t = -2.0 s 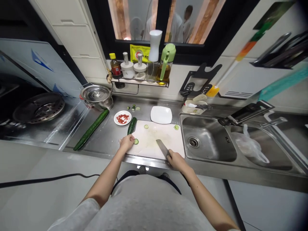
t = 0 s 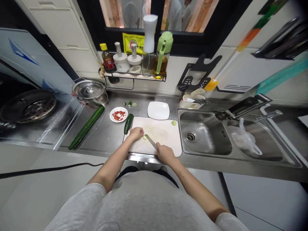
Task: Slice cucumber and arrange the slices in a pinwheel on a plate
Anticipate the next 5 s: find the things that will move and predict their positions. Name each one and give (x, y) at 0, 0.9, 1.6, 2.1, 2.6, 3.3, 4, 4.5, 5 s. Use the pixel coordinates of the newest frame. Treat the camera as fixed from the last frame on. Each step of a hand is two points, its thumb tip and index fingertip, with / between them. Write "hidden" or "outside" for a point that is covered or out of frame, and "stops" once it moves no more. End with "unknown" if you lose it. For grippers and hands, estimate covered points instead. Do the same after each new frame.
kitchen knife with black handle: (154, 144) (151, 143) (159, 148) (174, 142) (174, 140) (179, 139) (175, 135) stops
white square plate: (158, 110) (158, 110) (158, 110) (158, 110) (158, 110) (158, 110) (160, 110) (160, 112) (156, 135)
thin cucumber slice: (145, 137) (145, 137) (146, 137) (144, 137) (133, 138) stops
left hand: (142, 135)/(143, 134) (142, 135)/(144, 135) (143, 136)/(145, 136) (143, 137)/(144, 135) (132, 138)/(132, 136) (135, 135)/(136, 134) (137, 138)/(138, 139) (135, 137)/(136, 137) (131, 139)/(131, 137)
right hand: (160, 150)/(158, 148) (159, 149)/(156, 146) (163, 154)/(162, 152) (173, 141)/(173, 142) (174, 137)/(177, 136) (176, 136)/(179, 134) (167, 111)/(168, 111) (168, 112)/(169, 113) (167, 135)/(169, 138)

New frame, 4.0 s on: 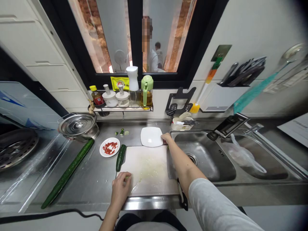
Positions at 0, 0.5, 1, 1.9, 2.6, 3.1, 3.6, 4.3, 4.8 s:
white square plate: (152, 137) (152, 139) (151, 168) stops
thin cucumber slice: (124, 176) (125, 176) (125, 176) (125, 176) (125, 176) (124, 177) (125, 177) (123, 172) (130, 167)
left hand: (129, 177)/(131, 177) (127, 176)/(128, 174) (123, 178)/(123, 175) (124, 176)/(122, 176) (123, 173)/(124, 170) (122, 175)/(123, 176) (122, 176)/(124, 175) (121, 173)/(123, 172) (125, 162)/(128, 169)
right hand: (159, 136)/(160, 136) (160, 138)/(162, 139) (163, 166)/(166, 170) (163, 167)/(165, 164) (135, 171)/(134, 171) (126, 174)/(126, 173) (126, 173)/(126, 172) (126, 170)/(124, 171) (134, 163)/(133, 165)

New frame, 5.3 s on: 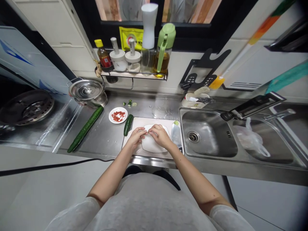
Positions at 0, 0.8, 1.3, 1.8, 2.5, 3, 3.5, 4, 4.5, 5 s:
thin cucumber slice: (147, 133) (154, 130) stops
left hand: (147, 131)/(145, 129) (155, 131)/(153, 129) (153, 129)/(154, 126) (154, 129)/(156, 128) (154, 128)/(156, 127) (153, 127)/(155, 125) (127, 136)/(128, 135) (132, 141)/(129, 139) (132, 140)/(131, 139) (135, 139)/(133, 139)
right hand: (150, 132)/(148, 133) (157, 133)/(156, 134) (158, 130)/(157, 131) (158, 132)/(157, 131) (157, 131)/(157, 131) (159, 130)/(159, 130) (170, 135)/(168, 135) (167, 137)/(165, 138) stops

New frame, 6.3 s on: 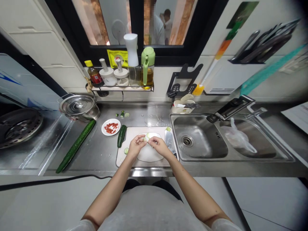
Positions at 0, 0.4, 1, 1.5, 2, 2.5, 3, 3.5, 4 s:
left hand: (147, 142)/(145, 136) (148, 146)/(146, 140) (147, 139)/(147, 138) (146, 138)/(147, 138) (146, 138)/(146, 137) (147, 137)/(146, 138) (130, 142)/(129, 141) (126, 151)/(125, 148) (125, 151)/(125, 148)
right hand: (149, 141)/(149, 143) (149, 146)/(149, 148) (151, 137)/(151, 137) (150, 136)/(150, 136) (151, 135)/(152, 134) (152, 136)/(154, 136) (167, 139)/(167, 142) (163, 146)/(163, 148) (161, 148)/(161, 150)

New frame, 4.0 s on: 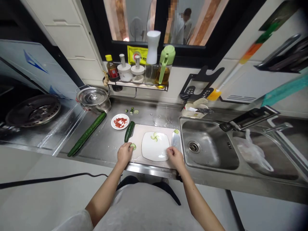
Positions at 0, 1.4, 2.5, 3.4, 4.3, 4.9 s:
thin cucumber slice: (133, 146) (135, 146) (155, 139) (157, 140) (165, 145) (165, 144)
left hand: (132, 147)/(132, 144) (133, 146)/(135, 146) (150, 136)/(152, 140) (158, 140)/(154, 135) (162, 146)/(166, 141) (164, 144)/(165, 142)
right hand: (168, 149)/(168, 151) (158, 158)/(157, 159) (159, 140)/(157, 141) (159, 143)/(159, 147) (166, 148)/(166, 151) (167, 149)/(165, 148)

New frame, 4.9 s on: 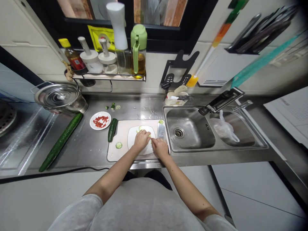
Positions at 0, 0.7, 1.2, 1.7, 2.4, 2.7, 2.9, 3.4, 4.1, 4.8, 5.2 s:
thin cucumber slice: (118, 145) (118, 145) (118, 145) (118, 145) (119, 145) (119, 145) (119, 144) (128, 144) (133, 142) (144, 146) (151, 137)
left hand: (150, 137)/(151, 134) (150, 136)/(150, 134) (141, 132)/(142, 130) (115, 144)/(115, 142) (116, 145)/(118, 145) (117, 145)/(117, 144) (117, 144)/(117, 144) (127, 144)/(126, 143) (132, 143)/(132, 137) (145, 148)/(141, 146) (149, 139)/(148, 138)
right hand: (153, 141)/(152, 140) (152, 141)/(151, 139) (154, 140)/(151, 138) (157, 137)/(155, 135) (153, 141)/(151, 139) (147, 141)/(145, 138) (144, 143)/(141, 140) (130, 143)/(130, 143) (136, 143)/(137, 143) (146, 145)/(149, 147) (152, 137)/(154, 138)

